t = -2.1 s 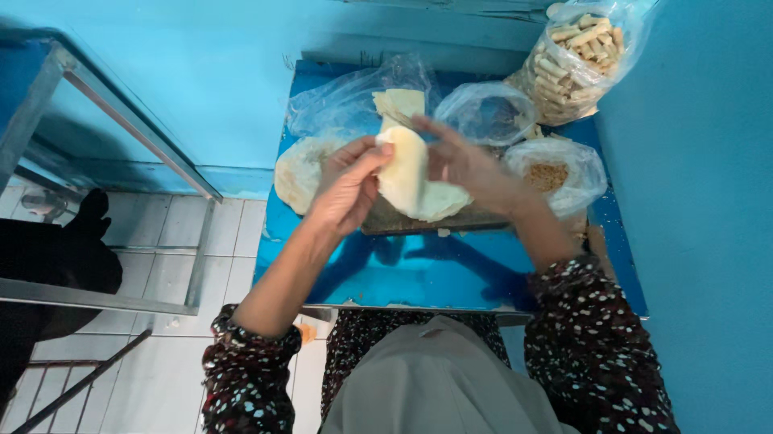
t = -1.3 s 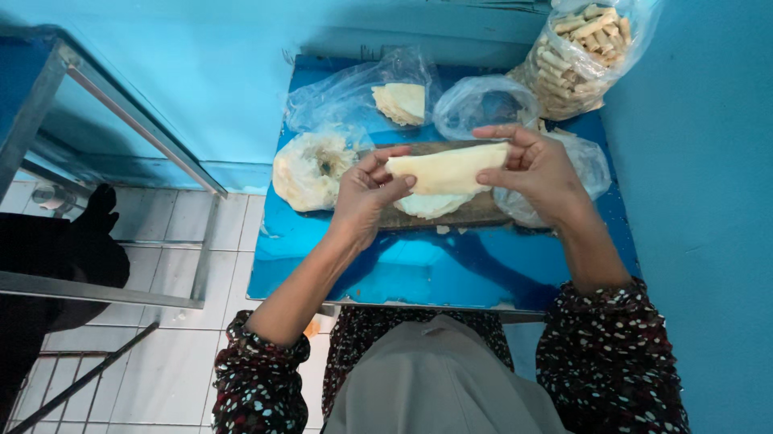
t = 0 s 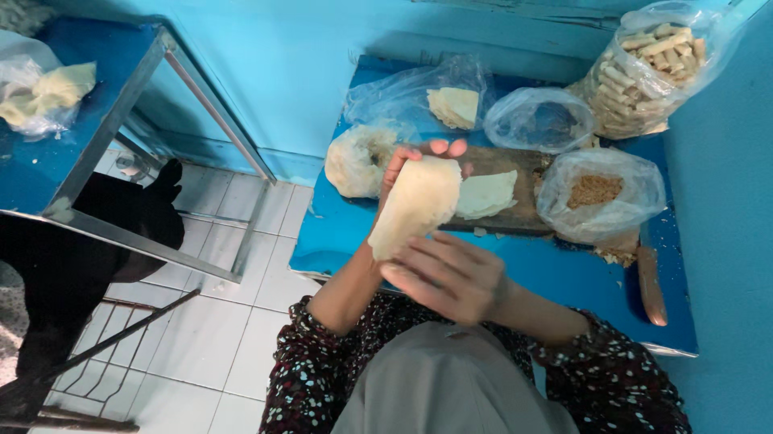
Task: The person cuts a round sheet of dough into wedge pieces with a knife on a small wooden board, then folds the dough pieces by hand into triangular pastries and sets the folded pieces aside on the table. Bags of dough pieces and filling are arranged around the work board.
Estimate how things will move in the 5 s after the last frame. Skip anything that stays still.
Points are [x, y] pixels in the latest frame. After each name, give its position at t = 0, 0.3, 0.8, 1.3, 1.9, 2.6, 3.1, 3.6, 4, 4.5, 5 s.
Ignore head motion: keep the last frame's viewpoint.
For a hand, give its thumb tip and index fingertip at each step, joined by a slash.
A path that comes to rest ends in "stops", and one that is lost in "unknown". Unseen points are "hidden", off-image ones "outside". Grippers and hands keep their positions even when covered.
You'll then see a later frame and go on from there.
folded pale dough sheets: [417, 203] [432, 192] [463, 167] [462, 177] [474, 195] [481, 199] [489, 178] [433, 179] [458, 177] [473, 192] [471, 197]
left hand: [416, 173]/[414, 161] [451, 177]/[447, 157] [449, 184]/[461, 163] [433, 188]/[442, 169] [440, 193]/[445, 177] [450, 200]/[445, 180] [469, 207]/[481, 175] [403, 200]/[410, 191] [436, 183]/[435, 179] [439, 192]/[430, 186] [442, 198]/[435, 191]
right hand: [408, 277]/[394, 268] [461, 178]/[475, 108] [472, 148]/[481, 102] [494, 168]/[491, 131] [500, 191]/[505, 166] [496, 199]/[511, 185] [504, 168]/[501, 148] [467, 156]/[456, 133] [492, 158]/[490, 132] [524, 179]/[537, 147] [629, 285]/[666, 262]

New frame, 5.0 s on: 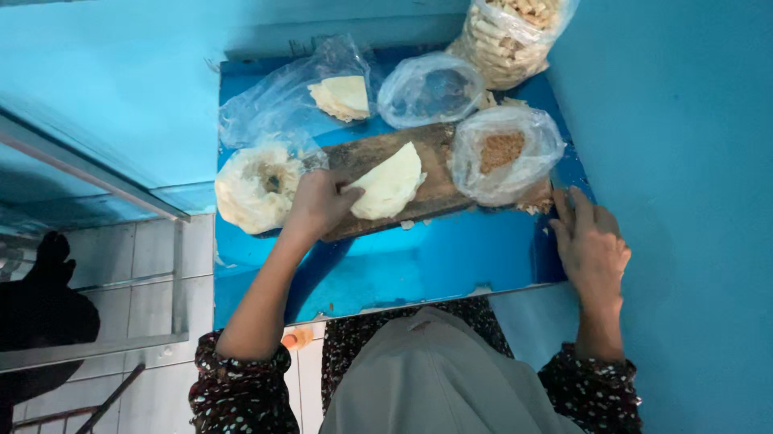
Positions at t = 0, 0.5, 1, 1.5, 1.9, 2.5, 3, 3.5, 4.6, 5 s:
knife with wooden handle: [559, 199] [548, 216] [412, 205] [413, 197] [410, 199] [405, 211] [404, 214] [403, 212] [401, 207] [393, 193]
left hand: [360, 192]/[351, 187] [360, 204]/[340, 193] [361, 206]/[343, 192] [362, 204]/[345, 192] [358, 207]/[343, 191] [331, 179]/[318, 161] [353, 198]/[404, 162] [345, 213]/[398, 168] [343, 218]/[400, 170] [343, 215]/[405, 167]
right hand: [552, 220]/[576, 191] [535, 230]/[546, 198] [443, 249]/[440, 215] [455, 238]/[442, 214] [453, 241]/[438, 215] [448, 265]/[429, 228] [450, 264]/[428, 230] [435, 264]/[427, 228] [434, 253]/[422, 218] [413, 232]/[403, 200]

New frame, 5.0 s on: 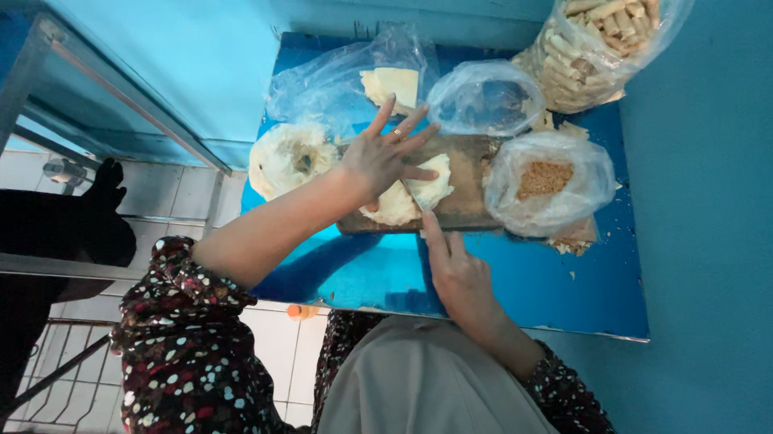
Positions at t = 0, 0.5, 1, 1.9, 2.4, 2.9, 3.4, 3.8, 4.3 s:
knife with wooden handle: [419, 203] [422, 224] [415, 219] [533, 302] [612, 241] [585, 246] stops
wedge-shaped dough stack: hidden hidden hidden [395, 195] [398, 196] [410, 199] [370, 118] [340, 80] [326, 83]
left hand: [367, 212]/[439, 177] [390, 171]/[434, 171] [392, 172]/[434, 175] [370, 199]/[430, 146] [382, 199]/[381, 164] [392, 206]/[398, 171] [370, 120]/[376, 75] [352, 64]/[336, 9] [228, 56]/[212, 28]
right hand: [430, 245]/[427, 212] [450, 275]/[442, 241] [448, 262]/[435, 227] [577, 336]/[587, 296] [603, 256]/[623, 231] [598, 247]/[634, 213] [598, 240]/[639, 213] [585, 248]/[611, 215] [442, 182]/[415, 149]

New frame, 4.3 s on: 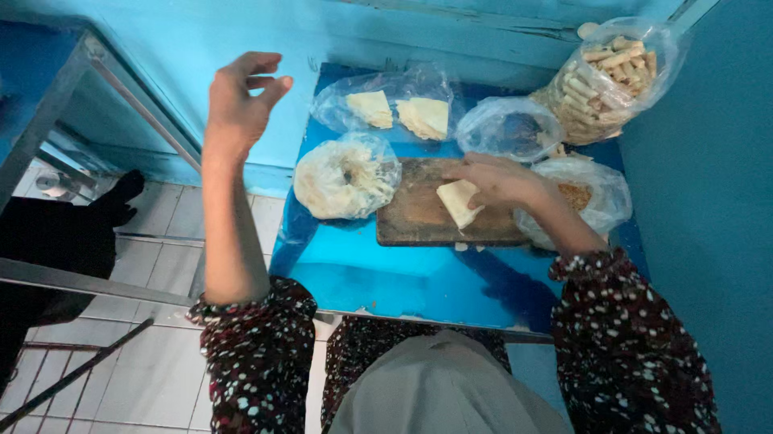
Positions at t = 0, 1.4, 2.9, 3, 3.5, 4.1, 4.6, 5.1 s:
folded pale dough sheets: [459, 201] [458, 198] [445, 199] [446, 200] [442, 200] [443, 202] [433, 194] [437, 193]
left hand: [294, 77]/[280, 52] [401, 249]/[394, 209] [436, 203]/[428, 174] [442, 211]/[430, 175] [441, 216]/[434, 181] [438, 216]/[434, 183] [427, 206]/[419, 176] [430, 209]/[421, 178]
right hand: [471, 205]/[446, 173] [473, 201]/[472, 197] [462, 204]/[462, 200] [465, 199]/[465, 194] [457, 204]/[457, 197] [464, 198]/[463, 192] [489, 172]/[487, 173] [485, 177]/[486, 175]

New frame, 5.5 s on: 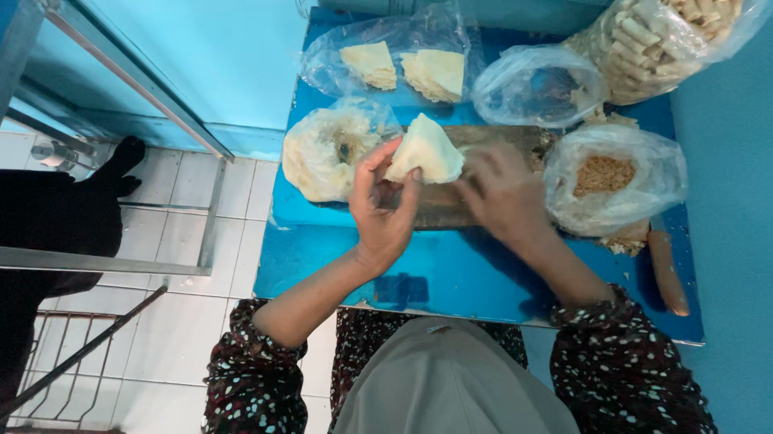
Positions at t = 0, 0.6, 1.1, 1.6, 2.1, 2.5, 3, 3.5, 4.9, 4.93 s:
folded pale dough sheets: [425, 152] [432, 153] [454, 173] [447, 173] [451, 166] [454, 169] [451, 172] [449, 173] stops
left hand: [417, 174]/[394, 143] [423, 170]/[401, 136] [446, 182]/[437, 145] [448, 185]/[433, 146] [447, 188]/[438, 153] [442, 185]/[437, 151] [440, 185]/[438, 153] [440, 186]/[432, 154] [439, 186]/[421, 154] [441, 188]/[422, 154]
right hand: [462, 177]/[474, 169] [476, 164]/[476, 149] [481, 172]/[477, 163] [470, 182]/[475, 159] [462, 194]/[469, 173] [466, 188]/[476, 172] [467, 184]/[471, 174] [470, 180]/[470, 171] [468, 173]/[465, 167] [468, 174]/[465, 168]

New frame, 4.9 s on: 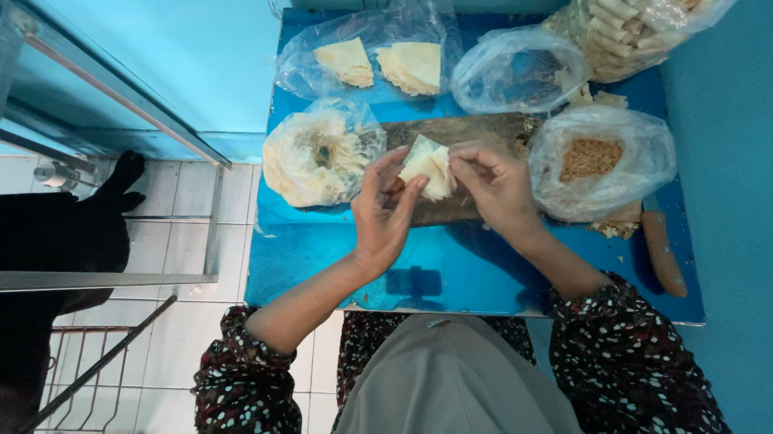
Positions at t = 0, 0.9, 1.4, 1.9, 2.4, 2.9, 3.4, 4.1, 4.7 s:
folded pale dough sheets: [428, 168] [426, 169] [359, 155] [358, 258] [353, 267] [359, 269] [361, 272] [375, 267] [387, 236]
thin dough wedge: hidden [454, 159] [497, 121] [430, 176] [470, 124] [429, 177] [435, 176] [431, 161] [427, 159]
left hand: [425, 182]/[402, 149] [416, 178]/[397, 142] [345, 166]/[315, 134] [345, 264]/[320, 234] [339, 274]/[317, 246] [344, 275]/[325, 248] [347, 276]/[328, 249] [362, 273]/[343, 244] [385, 250]/[360, 224]
right hand: [451, 166]/[448, 160] [472, 150]/[462, 151] [524, 108]/[507, 105] [440, 190]/[436, 180] [475, 140]/[473, 130] [449, 183]/[438, 162] [429, 143]/[428, 124] [425, 126]/[426, 104] [413, 254]/[408, 222]

